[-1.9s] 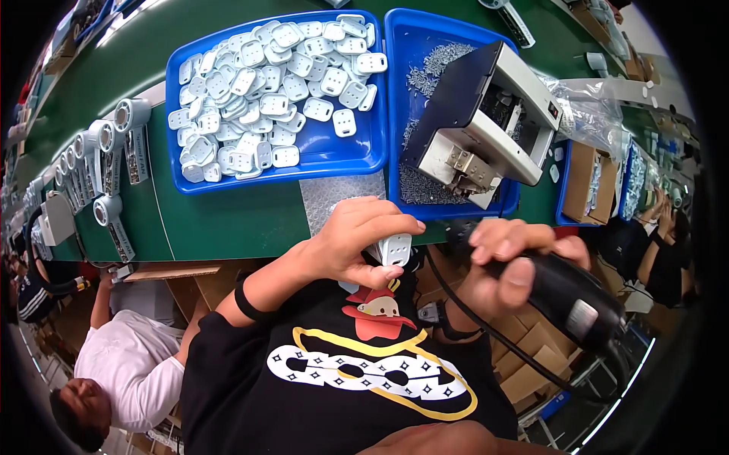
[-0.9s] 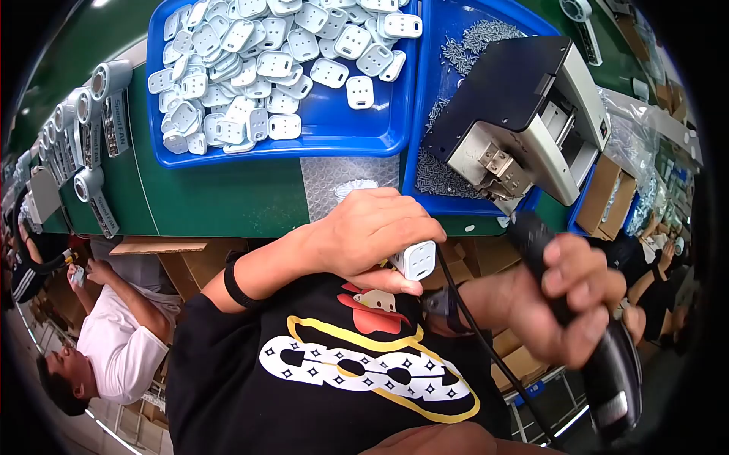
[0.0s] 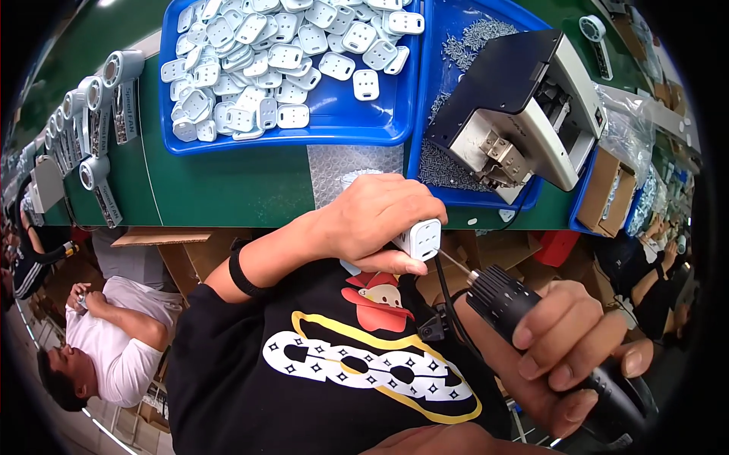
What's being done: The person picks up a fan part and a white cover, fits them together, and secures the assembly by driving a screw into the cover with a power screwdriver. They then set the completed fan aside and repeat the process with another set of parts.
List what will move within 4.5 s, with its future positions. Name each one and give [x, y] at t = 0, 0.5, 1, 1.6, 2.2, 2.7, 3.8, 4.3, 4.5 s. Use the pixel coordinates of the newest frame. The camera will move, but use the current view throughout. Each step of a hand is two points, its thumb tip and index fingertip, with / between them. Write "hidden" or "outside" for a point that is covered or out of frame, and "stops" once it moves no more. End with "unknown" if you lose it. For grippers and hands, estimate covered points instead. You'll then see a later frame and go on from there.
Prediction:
black power screwdriver: [556, 347] [576, 293] [561, 322] [586, 281] [590, 267] [584, 252] [579, 250] [589, 252] [582, 303]
right hand: [587, 401]/[641, 352] [607, 356]/[654, 277] [577, 380]/[625, 323] [593, 262]/[624, 231] [599, 251]/[633, 237] [589, 223]/[621, 210] [588, 228]/[618, 221] [595, 218]/[617, 211] [607, 311]/[628, 280]

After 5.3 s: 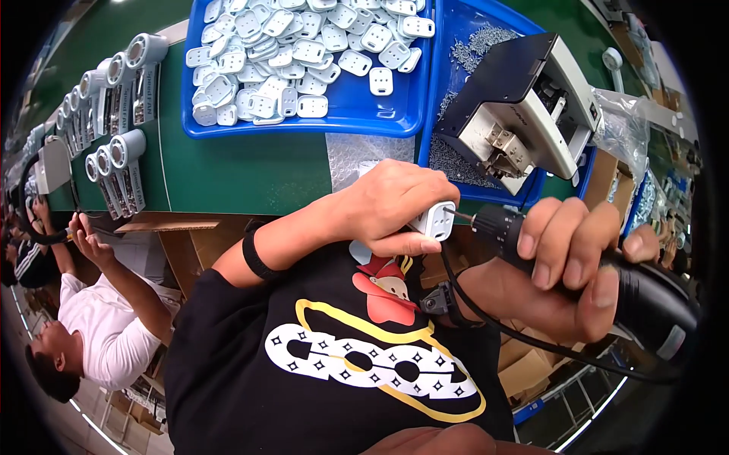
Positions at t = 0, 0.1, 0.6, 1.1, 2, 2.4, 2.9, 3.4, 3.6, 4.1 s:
black power screwdriver: [583, 271] [588, 277] [564, 241] [386, 50] [429, 93] [431, 95] [514, 223] [602, 314] [522, 235] [577, 277]
pale blue handheld fan: [404, 202] [406, 197] outside outside stops
pale blue handheld fan: [145, 72] [145, 72] [145, 72] [145, 72] [145, 72] [145, 72] [145, 72] [177, 162] [372, 229] [390, 198]
white plastic cover: hidden hidden hidden hidden [396, 121] [394, 133] [472, 232] [575, 326] [450, 265] [403, 210]
left hand: [438, 248]/[453, 200] [440, 238]/[453, 193] outside [214, 181]/[217, 173] [267, 238]/[277, 242] [275, 230]/[282, 234] [156, 129]/[132, 123] [165, 160]/[172, 109] [375, 243]/[391, 184] [410, 203]/[417, 194]
right hand: [611, 298]/[638, 247] [609, 289]/[635, 248] [528, 215]/[567, 192] [382, 80]/[410, 58] [389, 125]/[416, 92] [381, 127]/[412, 84] [471, 235]/[509, 165] [581, 347]/[609, 246] [461, 268]/[503, 193] [562, 263]/[581, 223]

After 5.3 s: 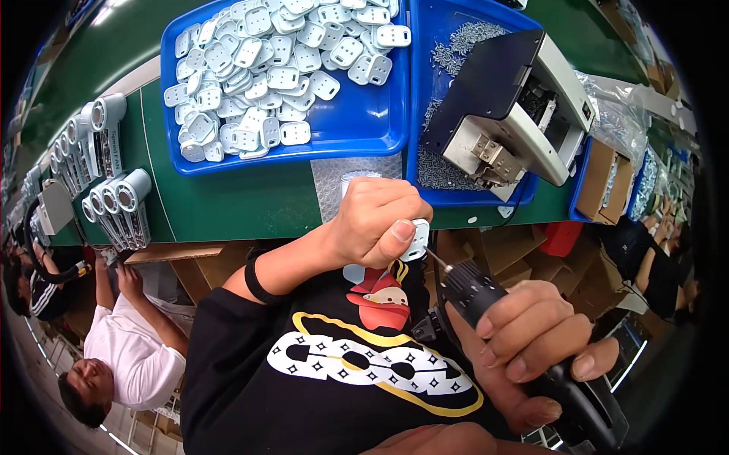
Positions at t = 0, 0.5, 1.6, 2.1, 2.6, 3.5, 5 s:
black power screwdriver: [530, 353] [556, 336] [414, 89] [323, 60] [408, 227] [560, 331] [548, 326]
pale blue handheld fan: hidden [385, 215] outside outside stops
pale blue handheld fan: [136, 204] [136, 204] [136, 204] [136, 204] [214, 260] [379, 220] [379, 223]
white plastic cover: hidden hidden hidden hidden [334, 270] [413, 240] [418, 246]
right hand: [539, 431]/[590, 363] [595, 390]/[627, 317] [378, 122]/[423, 76] [336, 86]/[340, 39] [337, 266]/[356, 186] [572, 334]/[615, 299] [571, 366]/[610, 319]

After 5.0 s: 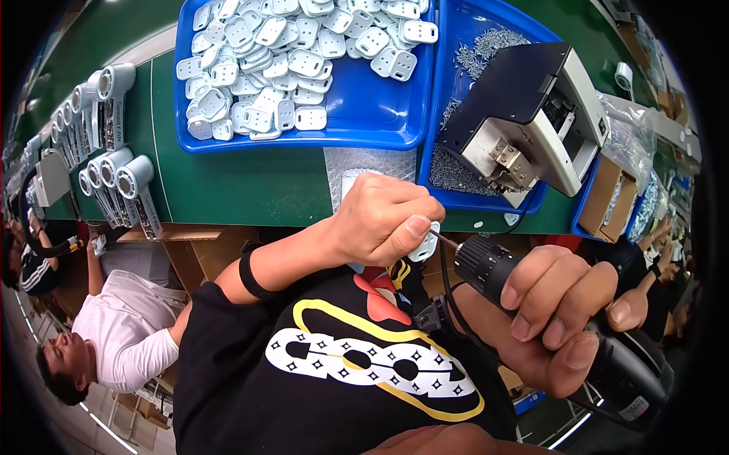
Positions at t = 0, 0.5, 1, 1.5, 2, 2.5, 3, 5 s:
black power screwdriver: [560, 321] [569, 305] [284, 52] [350, 67] [429, 197] [470, 208] [481, 232] [583, 233]
pale blue handheld fan: [385, 216] [325, 193] hidden hidden hidden hidden hidden hidden
pale blue handheld fan: [139, 191] [139, 191] [139, 191] [159, 196] [286, 199] [367, 220] [386, 216] [402, 198]
white plastic cover: hidden hidden hidden hidden [373, 232] [414, 238] [414, 236] [438, 222]
left hand: [427, 219]/[427, 220] [413, 206]/[394, 193] outside [167, 215]/[143, 214] [279, 227]/[244, 212] [390, 280]/[377, 175] [422, 273]/[423, 203] [439, 268]/[442, 193]
right hand: [582, 360]/[619, 314] [585, 301]/[618, 264] [303, 72]/[306, 30] [298, 99]/[323, 29] [372, 226]/[398, 154] [414, 234]/[435, 175] [440, 233]/[479, 206] [585, 216]/[597, 195]

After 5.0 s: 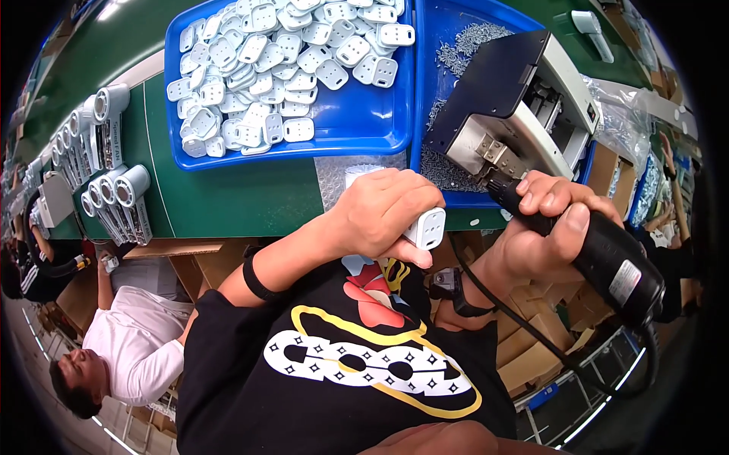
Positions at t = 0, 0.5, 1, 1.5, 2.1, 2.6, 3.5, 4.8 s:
black power screwdriver: [575, 233] [595, 202] [589, 182] [583, 245] [560, 312] [572, 309] [302, 122] [583, 275]
pale blue handheld fan: [394, 207] [401, 207] [399, 216] [396, 212] [390, 210] [355, 221] outside outside
pale blue handheld fan: [133, 199] [133, 199] [133, 199] [133, 199] [133, 199] [133, 199] [133, 199] [381, 214]
white plastic cover: [429, 229] [426, 234] [424, 227] [423, 232] [427, 238] [414, 255] hidden hidden
left hand: [432, 274]/[433, 200] [428, 279]/[429, 206] [425, 267]/[428, 196] [425, 276]/[430, 204] [428, 284]/[432, 210] [413, 279]/[413, 214] [151, 217]/[122, 211] [409, 240]/[419, 207]
right hand: [576, 216]/[589, 193] [610, 181]/[618, 164] [592, 176]/[604, 165] [603, 253]/[623, 228] [602, 381]/[639, 286] [613, 338]/[635, 272] [310, 143]/[309, 104] [587, 321]/[603, 226]

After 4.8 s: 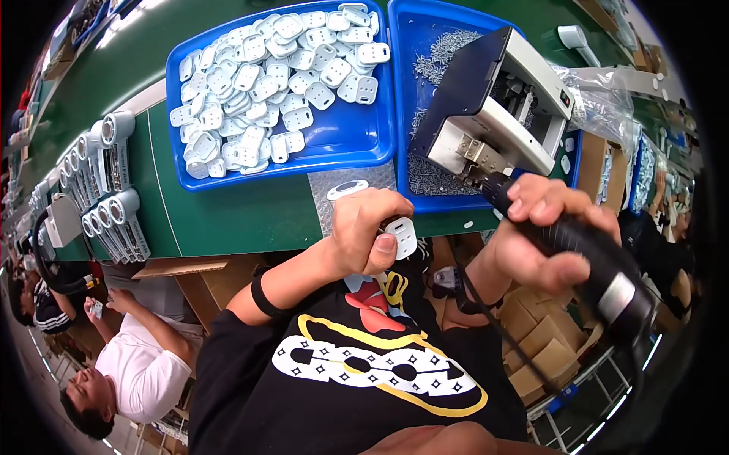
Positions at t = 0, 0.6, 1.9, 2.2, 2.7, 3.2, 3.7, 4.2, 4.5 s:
black power screwdriver: [567, 245] [514, 314] [520, 334] [554, 372] [493, 233] [308, 74] [379, 188] [495, 252] [562, 203]
pale blue handheld fan: [370, 214] [372, 215] [380, 214] [359, 209] outside outside outside outside hidden
pale blue handheld fan: [125, 221] [125, 221] [125, 221] [125, 221] [125, 221] [125, 221] [192, 284] [367, 234] [376, 229]
white plastic cover: hidden hidden hidden hidden hidden hidden [327, 237] [395, 251] [401, 243]
left hand: [398, 236]/[405, 205] [403, 238]/[411, 210] [409, 229]/[419, 206] [387, 225]/[395, 206] outside [159, 225]/[133, 222] [199, 278]/[208, 231] [401, 263]/[398, 230] [407, 238]/[408, 221]
right hand: [577, 288]/[583, 195] [550, 434]/[605, 318] [513, 426]/[564, 338] [501, 413]/[543, 328] [457, 237]/[491, 175] [321, 98]/[327, 58] [318, 233]/[343, 149] [431, 252]/[480, 212] [545, 165]/[571, 150]

